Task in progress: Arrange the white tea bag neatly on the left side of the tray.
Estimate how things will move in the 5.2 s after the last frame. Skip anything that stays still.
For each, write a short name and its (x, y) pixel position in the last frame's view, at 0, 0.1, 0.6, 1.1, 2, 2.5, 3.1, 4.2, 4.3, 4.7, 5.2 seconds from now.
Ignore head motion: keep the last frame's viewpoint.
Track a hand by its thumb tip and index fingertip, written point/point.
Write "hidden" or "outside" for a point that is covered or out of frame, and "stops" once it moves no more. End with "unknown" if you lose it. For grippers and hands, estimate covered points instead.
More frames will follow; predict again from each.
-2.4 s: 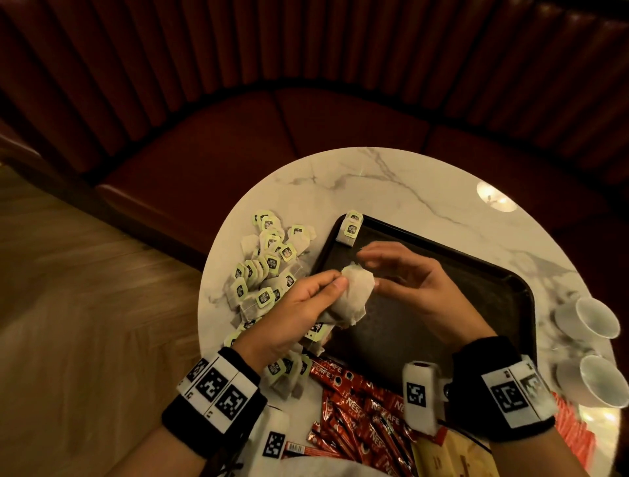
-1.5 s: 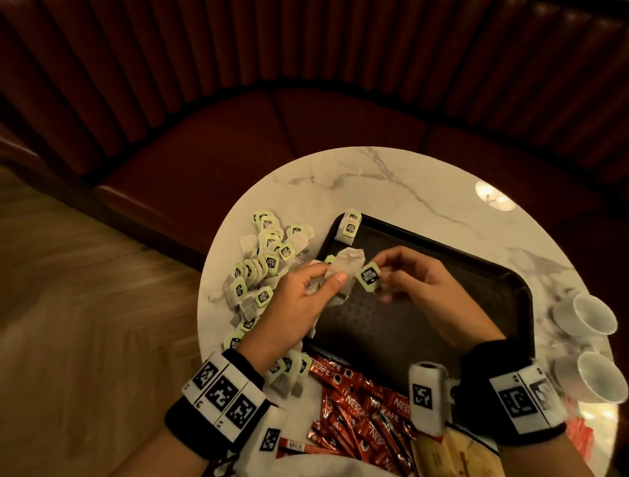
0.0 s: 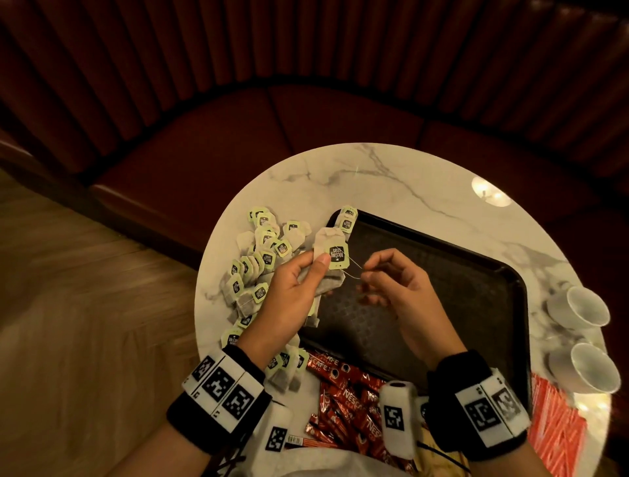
white tea bag with green tag: (331, 252) (331, 251) (334, 252) (343, 248) (360, 263) (354, 276) (359, 286) (355, 238) (351, 237) (338, 234) (338, 233)
white tea bag with green tag: hidden hidden hidden hidden hidden hidden hidden (303, 277) (301, 278) (287, 281) (296, 272)
left hand: (326, 255)/(341, 260) (326, 254)/(340, 260) (331, 253)/(338, 247) (337, 256)/(345, 260) (350, 274)/(356, 278) (337, 260)/(343, 260) (346, 268)/(352, 271) (299, 264)/(314, 254) (296, 266)/(312, 256) (283, 270)/(297, 259) (286, 266)/(306, 248)
right hand: (364, 275)/(363, 272) (359, 277)/(355, 275) (351, 272)/(345, 257) (363, 268)/(360, 257) (385, 255)/(371, 240) (367, 266)/(360, 250) (360, 270)/(359, 263) (356, 251)/(358, 247) (350, 249)/(353, 246) (337, 244)/(342, 244) (352, 247)/(342, 248)

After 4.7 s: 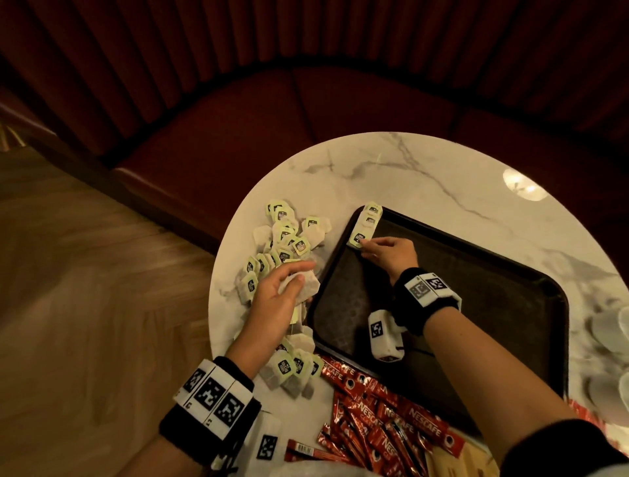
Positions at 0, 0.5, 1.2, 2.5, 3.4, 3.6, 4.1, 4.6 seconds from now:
white tea bag with green tag: (305, 285) (315, 277) (354, 267) (359, 261) (362, 269) (358, 269) (366, 275) (364, 276)
left hand: (301, 273)/(316, 262) (304, 270)/(327, 252) (322, 266)/(337, 243) (344, 266)/(350, 263) (365, 272)/(364, 272) (351, 265)/(356, 269) (354, 269)/(364, 274) (353, 270)/(365, 279)
right hand: (359, 243)/(363, 243) (375, 250)/(364, 250) (370, 264)/(370, 253) (367, 281)/(374, 250) (360, 278)/(393, 223) (366, 277)/(396, 225) (386, 261)/(388, 277) (390, 268)/(375, 258)

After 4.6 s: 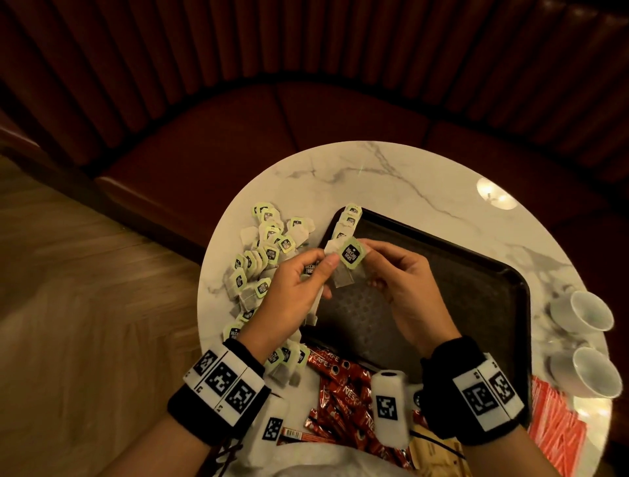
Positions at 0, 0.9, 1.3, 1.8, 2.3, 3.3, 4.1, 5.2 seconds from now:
white tea bag with green tag: (344, 261) (353, 268) (354, 272) (347, 261) (356, 253) (341, 259) (313, 268) (325, 275)
left hand: (334, 256)/(345, 263) (338, 260)/(345, 259) (339, 258)/(345, 258) (337, 247)/(347, 236) (336, 261)/(342, 246) (307, 268)/(311, 254) (305, 260)/(306, 248) (314, 260)/(320, 255)
right hand: (366, 251)/(353, 243) (362, 259)/(350, 252) (358, 264)/(348, 258) (356, 275)/(348, 266) (363, 268)/(355, 263) (344, 267)/(341, 259) (317, 279)/(310, 259) (328, 268)/(323, 261)

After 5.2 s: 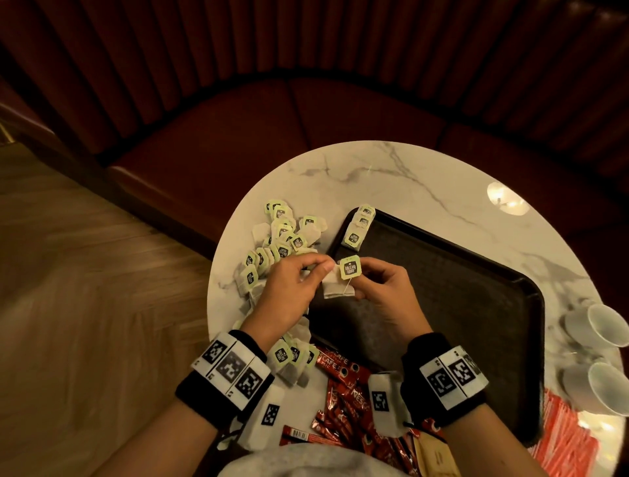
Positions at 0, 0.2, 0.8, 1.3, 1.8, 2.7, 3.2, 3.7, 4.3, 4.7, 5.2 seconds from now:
white tea bag with green tag: (340, 277) (344, 276) (340, 275) (338, 275) (354, 254) (348, 247) stops
white tea bag with green tag: hidden hidden hidden hidden hidden hidden (294, 287) (330, 260) (343, 263) (363, 246) (368, 244)
left hand: (329, 261)/(335, 256) (332, 264)/(339, 258) (324, 254)/(330, 252) (322, 250)/(329, 250) (301, 259)/(312, 256) (301, 268)/(313, 268) (290, 244)/(311, 241) (298, 243)/(308, 237) (314, 242)/(336, 247) (311, 247)/(329, 255) (314, 248)/(326, 253)
right hand: (343, 271)/(338, 263) (344, 271)/(339, 261) (344, 282)/(335, 271) (346, 294)/(343, 282) (357, 266)/(356, 263) (353, 263)/(353, 261) (328, 265)/(319, 275) (336, 281)/(335, 267) (350, 272)/(343, 265) (362, 262)/(357, 256) (369, 261)/(363, 251)

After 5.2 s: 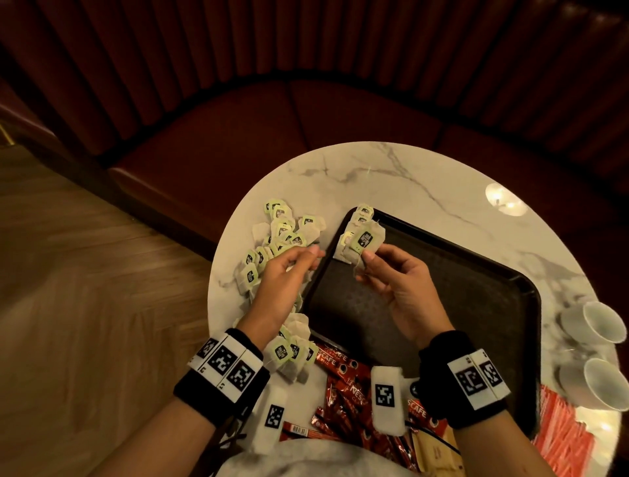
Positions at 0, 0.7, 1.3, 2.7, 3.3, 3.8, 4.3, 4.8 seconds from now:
white tea bag with green tag: (367, 241) (341, 250) (358, 284) (342, 272) (345, 269) (339, 257) stops
white tea bag with green tag: hidden hidden hidden hidden hidden hidden (296, 276) (338, 264)
left hand: (314, 246)/(326, 251) (339, 256)/(341, 255) (352, 287)/(354, 293) (340, 273)/(343, 275) (333, 285)/(330, 276) (310, 287)/(312, 282) (291, 266)/(289, 233) (326, 273)/(334, 265)
right hand: (368, 257)/(362, 248) (336, 291)/(330, 293) (369, 275)/(358, 272) (356, 252)/(351, 250) (357, 259)/(356, 251) (347, 250)/(349, 244) (344, 235)/(341, 236) (349, 257)/(342, 255)

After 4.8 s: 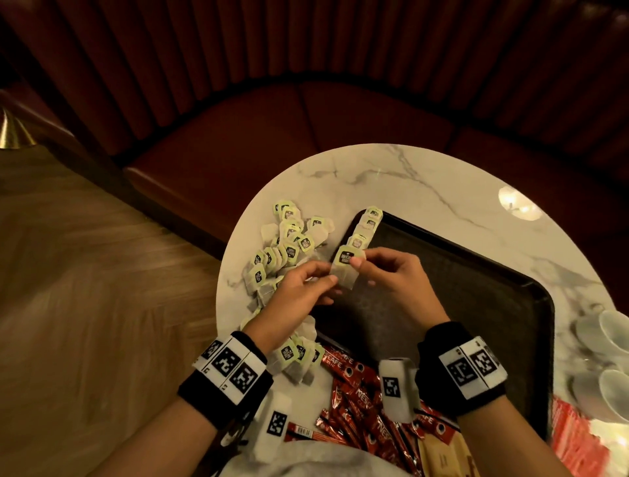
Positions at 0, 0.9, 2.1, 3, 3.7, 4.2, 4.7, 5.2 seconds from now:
bunch of white tea bags: (298, 354) (298, 354) (293, 345) (295, 299) (324, 306) (323, 297) (308, 288) (305, 285)
white tea bag with green tag: hidden hidden hidden hidden hidden (340, 297) (340, 291) (344, 276)
left hand: (333, 275)/(342, 267) (326, 276)/(330, 270) (286, 349)/(285, 322) (297, 295)/(297, 292) (303, 293)/(320, 275) (342, 302)/(344, 283) (330, 294)/(331, 271) (335, 299)/(328, 266)
right hand: (356, 260)/(349, 257) (356, 283)/(351, 280) (300, 366)/(302, 326) (347, 315)/(339, 301) (342, 317)/(328, 292) (330, 294)/(342, 260) (346, 304)/(344, 289) (352, 297)/(348, 285)

